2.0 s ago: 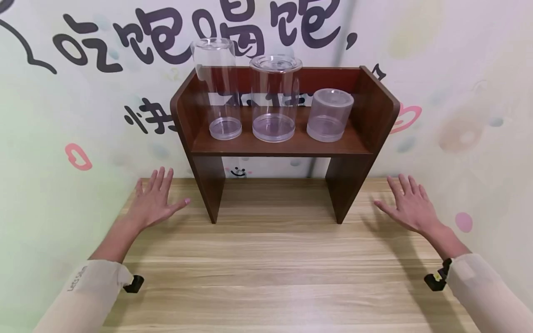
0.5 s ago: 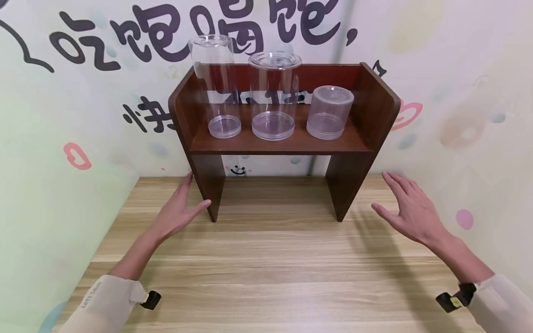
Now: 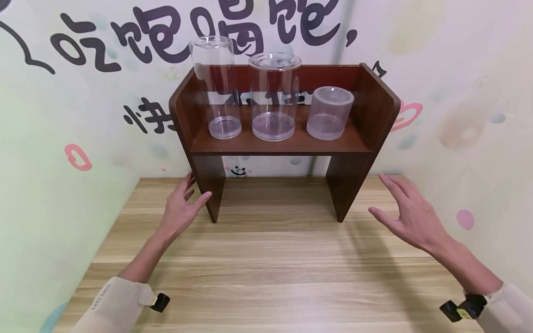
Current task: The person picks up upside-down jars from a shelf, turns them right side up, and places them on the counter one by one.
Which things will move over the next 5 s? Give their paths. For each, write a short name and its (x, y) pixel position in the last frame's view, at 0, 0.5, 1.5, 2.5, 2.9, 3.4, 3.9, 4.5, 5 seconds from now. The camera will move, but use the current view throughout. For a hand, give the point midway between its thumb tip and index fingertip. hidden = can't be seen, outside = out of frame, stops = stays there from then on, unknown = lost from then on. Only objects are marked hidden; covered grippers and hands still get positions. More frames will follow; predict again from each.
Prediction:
short frosted plastic jar: (330, 113) (330, 113) (330, 113) (330, 113) (330, 113) (328, 113) (330, 118) (335, 134) (330, 162)
right hand: (374, 193) (369, 196) (346, 158) (327, 101) (322, 98) (321, 101) (324, 105) (328, 123) (325, 155)

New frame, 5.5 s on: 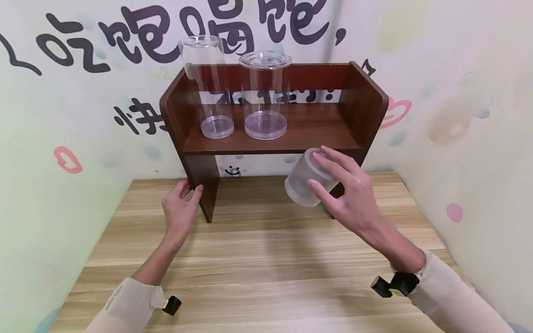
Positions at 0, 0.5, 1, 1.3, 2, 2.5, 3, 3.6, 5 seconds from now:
short frosted plastic jar: (311, 177) (301, 184) (288, 190) (282, 193) (273, 200) (262, 204) (241, 211) (213, 228) (193, 248)
left hand: (198, 183) (211, 185) (262, 200) (269, 199) (264, 201) (255, 203) (237, 208) (212, 223) (194, 242)
right hand: (311, 170) (305, 176) (297, 180) (291, 184) (285, 194) (284, 202) (302, 203) (352, 186) (355, 163)

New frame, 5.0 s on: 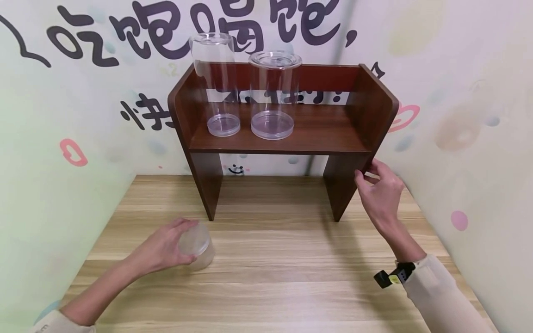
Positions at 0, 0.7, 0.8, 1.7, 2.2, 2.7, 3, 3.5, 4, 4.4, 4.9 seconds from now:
left hand: (197, 240) (208, 220) (210, 213) (208, 119) (206, 76) (205, 55) (209, 52) (210, 51) (210, 49) (205, 49) (207, 67)

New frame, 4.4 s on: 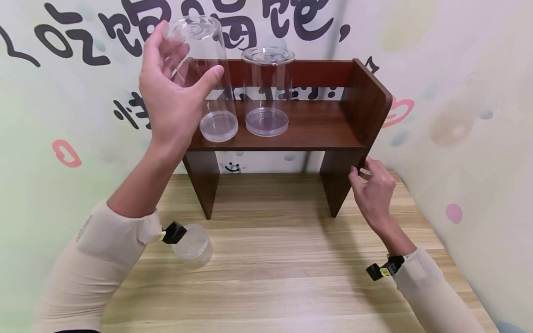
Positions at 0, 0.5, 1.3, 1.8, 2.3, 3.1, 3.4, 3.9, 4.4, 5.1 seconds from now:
tall narrow clear jar: (207, 80) (211, 92) (227, 147) (242, 171) (256, 182) (272, 192) (280, 193) (296, 196) (315, 197) (338, 213)
left hand: (195, 45) (196, 63) (207, 126) (214, 151) (222, 165) (235, 183) (219, 182) (186, 167) (192, 159) (188, 158)
right hand: (356, 164) (356, 164) (355, 171) (318, 194) (295, 199) (308, 197) (317, 196) (330, 194) (342, 190) (351, 193)

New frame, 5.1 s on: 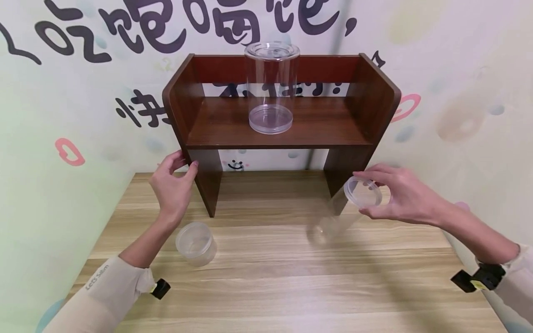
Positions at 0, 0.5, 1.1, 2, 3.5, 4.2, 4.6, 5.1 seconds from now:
tall narrow clear jar: (343, 212) (357, 216) (361, 222) stops
right hand: (357, 192) (361, 202) (365, 207) (363, 192) (285, 91) (275, 93) (278, 94) (283, 95)

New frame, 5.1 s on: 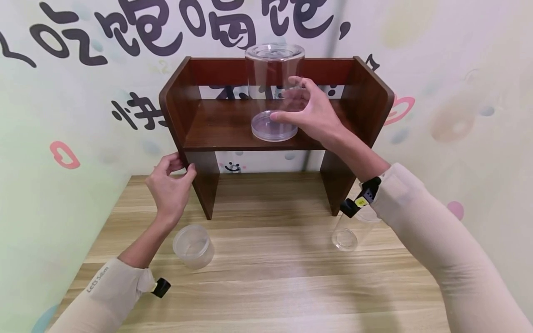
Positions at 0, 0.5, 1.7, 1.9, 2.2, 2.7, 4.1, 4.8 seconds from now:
wide clear jar: (275, 93) (284, 102) (285, 183) (282, 193) (279, 200) (281, 207) (279, 214) (279, 209)
left hand: (188, 160) (187, 160) (187, 160) (188, 160) (191, 160) (219, 179) (273, 214) (265, 219)
right hand: (279, 97) (290, 107) (296, 188) (292, 193) (288, 202) (287, 208) (286, 211) (321, 181)

